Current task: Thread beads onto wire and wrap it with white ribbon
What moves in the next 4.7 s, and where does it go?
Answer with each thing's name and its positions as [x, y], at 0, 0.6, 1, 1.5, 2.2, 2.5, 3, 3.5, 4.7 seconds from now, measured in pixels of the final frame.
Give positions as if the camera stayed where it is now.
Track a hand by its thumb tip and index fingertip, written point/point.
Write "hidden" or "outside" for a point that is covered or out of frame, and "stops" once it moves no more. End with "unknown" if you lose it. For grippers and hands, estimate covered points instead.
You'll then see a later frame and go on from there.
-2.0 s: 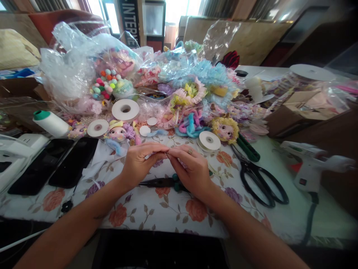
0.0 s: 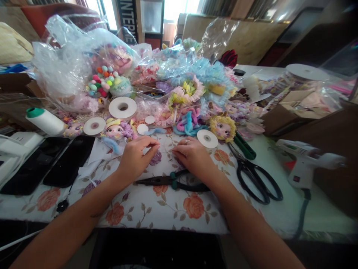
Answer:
left hand: [158, 145]/[160, 145] [157, 144]/[157, 147] [160, 143]/[157, 149] [164, 149]/[160, 156] [165, 152]/[167, 148] [165, 151]/[168, 148] [164, 152]/[168, 149] [163, 152]/[168, 150] [160, 147]/[164, 146]
right hand: [174, 150]/[174, 155] [171, 154]/[170, 156] [171, 151]/[164, 149] [167, 153]/[162, 154] [167, 152]/[164, 155] [168, 151]/[164, 152] [170, 152]/[164, 153] [171, 154]/[164, 155] [169, 149]/[167, 151]

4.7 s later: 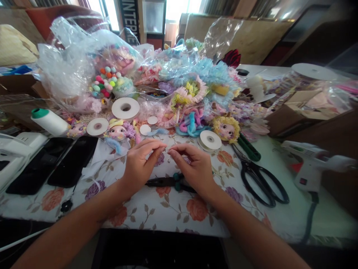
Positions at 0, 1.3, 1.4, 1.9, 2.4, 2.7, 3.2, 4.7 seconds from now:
thin metal wire with small bead: [167, 150] [169, 154] stops
left hand: [163, 149]/[167, 147] [166, 153]/[168, 153] [165, 153]/[167, 153] [167, 154]/[169, 154] [165, 157]/[171, 155] stops

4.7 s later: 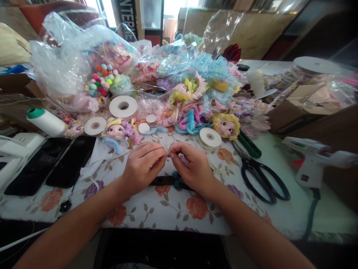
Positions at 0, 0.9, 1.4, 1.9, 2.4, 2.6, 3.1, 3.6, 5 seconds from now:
left hand: [165, 155]/[169, 156] [165, 152]/[166, 154] [165, 150]/[163, 152] [165, 151]/[163, 152] [166, 152]/[171, 146] [164, 153]/[173, 149] [167, 153]/[170, 150] [164, 152]/[168, 151] [166, 149]/[166, 150]
right hand: [173, 154]/[170, 156] [173, 151]/[170, 154] [167, 153]/[164, 153] [168, 153]/[163, 152] [172, 150]/[167, 150] [170, 150]/[168, 150] [171, 152]/[167, 152] [172, 154]/[167, 155] [172, 151]/[167, 151]

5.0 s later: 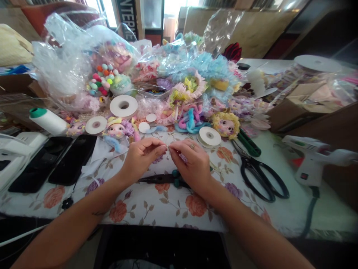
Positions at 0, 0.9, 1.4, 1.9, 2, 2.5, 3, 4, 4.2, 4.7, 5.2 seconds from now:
thin metal wire with small bead: [168, 147] [155, 141] [167, 148] [166, 150] [165, 151] [155, 140] [162, 141] [166, 151] [166, 149] [172, 148] [170, 147]
left hand: [166, 147]/[166, 148] [149, 137]/[151, 135] [166, 149]/[167, 147] [164, 151]/[166, 152] [164, 151]/[165, 154] [134, 128]/[133, 143] [154, 144]/[155, 143] [167, 149]/[164, 151] [166, 147]/[165, 149] [166, 151]/[171, 153] [164, 148]/[165, 152]
right hand: [172, 149]/[167, 150] [169, 151]/[167, 154] [169, 147]/[168, 149] [167, 150]/[169, 153] [167, 151]/[169, 154] [185, 139]/[180, 144] [180, 141]/[178, 142] [167, 149]/[167, 153] [169, 147]/[169, 151] [177, 139]/[178, 143] [176, 142]/[175, 145]

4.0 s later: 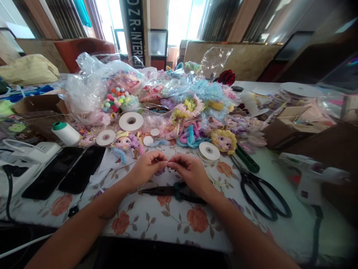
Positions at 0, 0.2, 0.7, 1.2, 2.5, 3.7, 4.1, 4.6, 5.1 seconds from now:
right hand: [169, 162]/[169, 165] [171, 160]/[171, 164] [178, 153]/[179, 156] [177, 155]/[177, 158] [171, 162]/[171, 166] [172, 162]/[171, 166] [171, 160]/[172, 164] [168, 162]/[168, 164] [172, 158]/[172, 164]

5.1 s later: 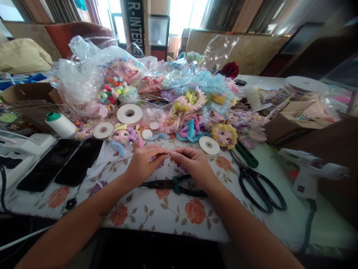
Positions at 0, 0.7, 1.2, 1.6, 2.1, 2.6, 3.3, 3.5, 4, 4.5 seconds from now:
thin metal wire with small bead: [169, 154] [170, 152] [169, 154] [168, 153] [170, 153] [168, 154] [168, 155] [169, 154] [163, 146] [154, 139]
left hand: [167, 155]/[170, 153] [166, 154]/[169, 148] [168, 157]/[171, 152] [166, 156]/[170, 147] [164, 155]/[170, 153] [165, 155]/[169, 153] [167, 154]/[167, 157] [168, 154]/[167, 156] [161, 145]/[161, 149] [154, 138]/[154, 144]
right hand: [172, 152]/[171, 158] [174, 151]/[174, 155] [170, 155]/[169, 156] [170, 154]/[170, 156] [171, 153]/[171, 158] [169, 154]/[170, 159] [169, 154]/[170, 157] [169, 154]/[170, 157] [173, 154]/[172, 152] [190, 197]/[183, 176]

